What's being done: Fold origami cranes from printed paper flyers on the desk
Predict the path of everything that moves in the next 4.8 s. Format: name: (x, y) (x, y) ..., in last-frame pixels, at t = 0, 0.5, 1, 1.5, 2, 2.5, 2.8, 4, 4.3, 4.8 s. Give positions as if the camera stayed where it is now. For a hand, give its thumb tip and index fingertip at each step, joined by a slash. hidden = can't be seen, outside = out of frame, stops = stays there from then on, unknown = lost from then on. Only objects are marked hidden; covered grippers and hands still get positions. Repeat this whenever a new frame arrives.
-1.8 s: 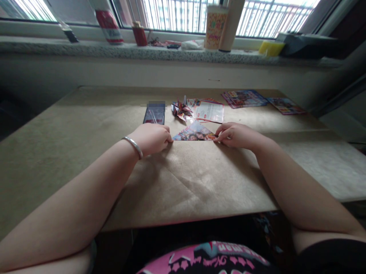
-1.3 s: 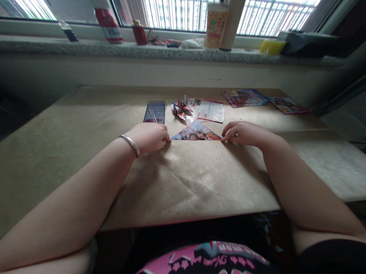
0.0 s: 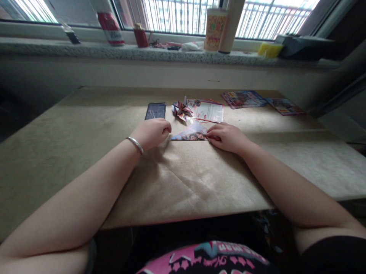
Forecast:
printed square flyer sheet with red border: (195, 133) (197, 132) (196, 131) (197, 130) (197, 130) (198, 129) (198, 130) (198, 132) (198, 131) (202, 130)
left hand: (167, 130)/(169, 132) (193, 141)/(194, 135) (194, 138)/(191, 140) (199, 139)/(193, 140) (193, 136)/(189, 138) (189, 134)/(186, 137) (190, 135)/(187, 137) (194, 138)/(192, 140) (188, 136)/(186, 138) (181, 132)/(179, 134)
right hand: (210, 140)/(206, 138) (205, 140)/(202, 139) (200, 140)/(199, 140) (203, 140)/(201, 141) (211, 137)/(210, 137) (222, 131)/(221, 131) (217, 131)/(215, 131) (202, 139)/(203, 141) (206, 137)/(207, 139) (215, 134)/(215, 137)

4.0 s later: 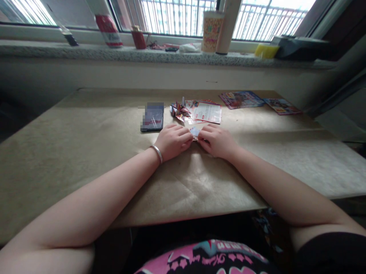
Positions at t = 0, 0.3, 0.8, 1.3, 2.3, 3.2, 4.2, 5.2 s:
left hand: (191, 139)/(190, 141) (185, 136)/(184, 138) (178, 133)/(176, 135) (184, 137)/(184, 134) (187, 145)/(189, 121) (186, 137)/(187, 141) (184, 148)/(188, 137) (180, 146)/(183, 143)
right hand: (199, 139)/(200, 142) (203, 138)/(204, 140) (211, 135)/(212, 137) (204, 144)/(203, 145) (207, 133)/(203, 129) (205, 137)/(202, 142) (202, 146)/(195, 141) (194, 151)/(193, 141)

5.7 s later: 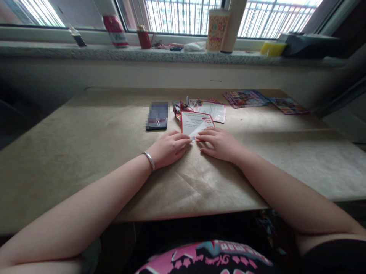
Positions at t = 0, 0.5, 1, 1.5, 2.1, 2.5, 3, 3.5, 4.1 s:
printed square flyer sheet with red border: (196, 126) (199, 127) (199, 128) (201, 126) (205, 129) stops
right hand: (201, 150)/(197, 139) (206, 145)/(201, 137) (206, 143)/(200, 138) (206, 139)/(203, 140) (208, 140)/(210, 143) (209, 138)/(213, 140) (211, 135)/(215, 137) (211, 136)/(216, 137) (210, 135)/(212, 133)

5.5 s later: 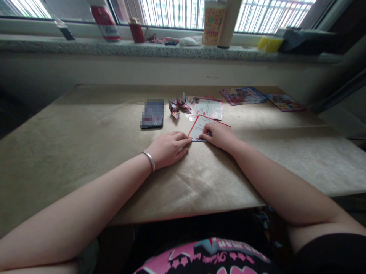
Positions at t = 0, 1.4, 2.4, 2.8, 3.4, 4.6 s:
left hand: (188, 149)/(192, 143) (183, 143)/(189, 139) (183, 147)/(187, 145) (186, 148)/(194, 143) (189, 147)/(192, 143) (190, 145)/(192, 143)

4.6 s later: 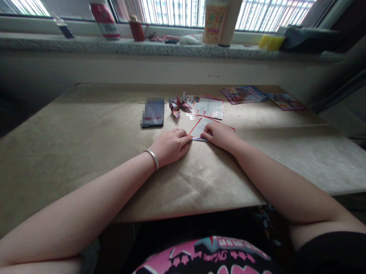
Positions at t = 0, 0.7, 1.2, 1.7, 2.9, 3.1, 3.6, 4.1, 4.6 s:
left hand: (190, 144)/(192, 142) (187, 143)/(187, 143) (182, 141)/(182, 143) (187, 145)/(193, 142) (179, 142)/(183, 142) (183, 142)/(187, 139) (188, 145)/(191, 142) stops
right hand: (202, 134)/(206, 136) (202, 135)/(206, 136) (202, 135)/(206, 137) (202, 135)/(206, 137) (202, 135)/(206, 137) (198, 135)/(202, 136) (197, 135)/(201, 136) (198, 136)/(200, 134) (198, 138)/(195, 139)

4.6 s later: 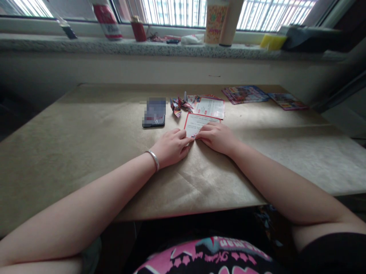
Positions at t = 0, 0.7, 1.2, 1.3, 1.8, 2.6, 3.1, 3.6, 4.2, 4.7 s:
left hand: (191, 145)/(194, 141) (188, 146)/(192, 142) (175, 140)/(182, 144) (175, 141)/(181, 145) (184, 144)/(191, 142) (183, 145)/(189, 142) (187, 145)/(190, 143) (188, 146)/(194, 142) stops
right hand: (199, 137)/(196, 139) (200, 139)/(193, 141) (200, 138)/(194, 141) (200, 138)/(194, 141) (200, 138)/(194, 141) (198, 139)/(192, 141) (201, 139)/(195, 140) (210, 136)/(204, 140) (224, 133)/(216, 137) (230, 132)/(222, 136)

